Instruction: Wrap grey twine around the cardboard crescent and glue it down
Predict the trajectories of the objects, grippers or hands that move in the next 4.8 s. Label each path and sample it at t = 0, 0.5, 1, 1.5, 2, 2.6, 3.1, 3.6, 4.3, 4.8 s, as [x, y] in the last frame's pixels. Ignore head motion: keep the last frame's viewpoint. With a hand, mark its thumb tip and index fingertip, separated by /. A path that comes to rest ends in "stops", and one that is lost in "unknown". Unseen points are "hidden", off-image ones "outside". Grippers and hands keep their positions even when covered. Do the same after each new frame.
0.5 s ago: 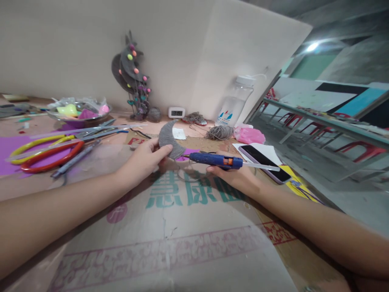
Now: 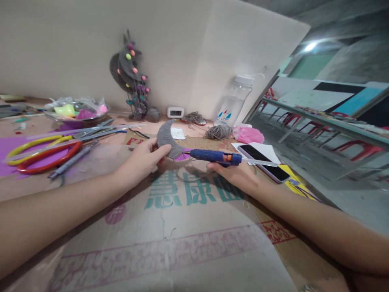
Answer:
purple crescent wrapped in grey twine: [168, 144] [169, 145] [170, 142] [172, 143] [170, 144] [172, 140] [172, 139] [176, 143] [177, 148] [177, 148]
blue hot glue gun: [218, 157] [218, 155] [227, 142] [219, 124] [191, 123] [195, 124] stops
left hand: [172, 146]/[167, 155] [172, 146]/[166, 155] [172, 144]/[168, 152] [174, 142]/[171, 152] [176, 146]/[171, 138] [170, 143]/[169, 143] [169, 144]/[169, 141] [178, 152]/[175, 149] [182, 162]/[173, 154] [182, 162]/[173, 154]
right hand: [205, 163]/[208, 162] [206, 161]/[214, 162] [217, 146]/[220, 162] [210, 131]/[209, 135] [190, 131]/[193, 130] [183, 167]/[180, 158] [194, 159]/[187, 151] [198, 164]/[196, 163] [200, 150]/[203, 154] [200, 152]/[197, 151]

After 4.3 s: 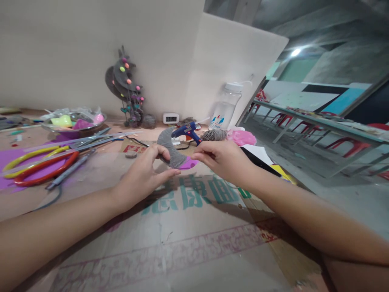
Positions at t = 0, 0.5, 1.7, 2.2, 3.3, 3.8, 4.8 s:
purple crescent wrapped in grey twine: [171, 154] [172, 154] [171, 149] [170, 153] [176, 159] [173, 157] [185, 158]
left hand: [177, 168]/[168, 160] [177, 167]/[168, 160] [174, 157]/[175, 144] [174, 166]/[176, 148] [178, 175]/[183, 156] [177, 171]/[181, 152] [180, 172]/[182, 147]
right hand: [193, 155]/[197, 159] [194, 156]/[192, 156] [184, 162]/[186, 166] [184, 161]/[186, 165] [189, 153]/[185, 160] [195, 146]/[190, 150] [189, 156]/[192, 162]

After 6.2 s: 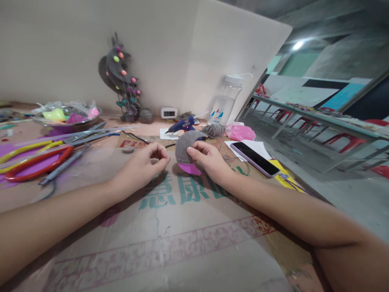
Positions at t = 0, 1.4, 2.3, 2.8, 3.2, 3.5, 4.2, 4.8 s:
purple crescent wrapped in grey twine: [183, 150] [181, 155] [182, 153] [179, 154] [173, 152] [169, 147] [170, 148] [176, 154]
left hand: [167, 159]/[166, 159] [175, 167]/[180, 156] [167, 159]/[180, 146] [171, 152]/[177, 155] [169, 150]/[167, 159] [165, 146]/[163, 156] [167, 148]/[164, 158] [170, 152]/[171, 163]
right hand: [187, 149]/[192, 156] [185, 150]/[192, 160] [186, 149]/[193, 159] [185, 151]/[191, 161] [185, 150]/[182, 153] [181, 156]/[176, 151] [183, 155]/[186, 159] [179, 160]/[184, 166]

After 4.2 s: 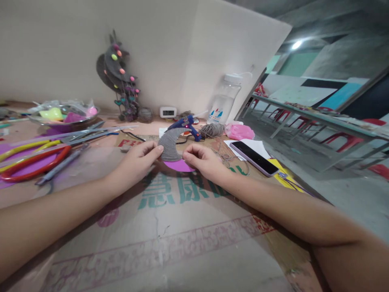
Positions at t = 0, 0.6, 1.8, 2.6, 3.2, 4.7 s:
purple crescent wrapped in grey twine: [169, 148] [175, 153] [174, 152] [175, 152] [174, 152] [167, 151]
left hand: [166, 147]/[163, 157] [169, 151]/[170, 163] [174, 158]/[171, 165] [174, 156]/[172, 163] [175, 159]/[173, 165] [170, 153]/[168, 156]
right hand: [182, 154]/[186, 159] [178, 159]/[183, 165] [177, 160]/[183, 166] [176, 162]/[182, 167] [177, 161]/[183, 166] [174, 166]/[175, 158]

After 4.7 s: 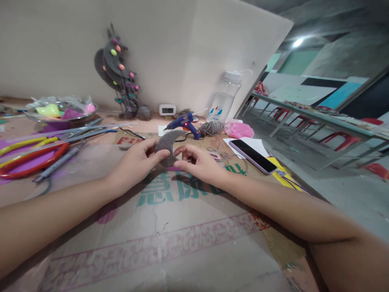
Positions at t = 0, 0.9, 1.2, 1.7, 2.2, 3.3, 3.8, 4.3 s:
purple crescent wrapped in grey twine: [166, 148] [166, 145] [168, 145] [166, 150] [160, 145] [164, 139] stops
left hand: [169, 150]/[167, 154] [167, 147]/[166, 147] [170, 151]/[158, 155] [169, 158]/[165, 169] [169, 151]/[171, 156] [169, 146]/[164, 157] stops
right hand: [174, 164]/[174, 156] [178, 158]/[177, 158] [178, 157]/[179, 157] [176, 164]/[175, 163] [185, 149]/[181, 141] [182, 149]/[181, 155] [184, 147]/[180, 149] [196, 141]/[193, 137]

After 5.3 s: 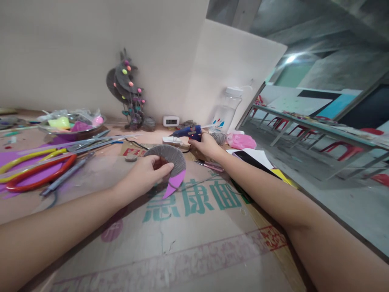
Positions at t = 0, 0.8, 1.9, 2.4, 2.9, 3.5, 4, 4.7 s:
purple crescent wrapped in grey twine: [173, 157] [175, 157] [175, 163] [176, 163] [174, 164] [176, 162] stops
blue hot glue gun: [190, 132] [206, 147] [198, 156] [199, 156] [199, 157] [199, 157] [206, 151] [204, 154]
left hand: [175, 163]/[169, 172] [177, 163]/[172, 169] [174, 170]/[169, 181] [174, 171]/[170, 180] [169, 174]/[169, 181] [179, 171]/[171, 181] [180, 167]/[174, 178] [181, 170]/[173, 180]
right hand: [189, 140]/[193, 134] [191, 155]/[191, 159] [187, 164]/[187, 163] [188, 163]/[187, 163] unknown

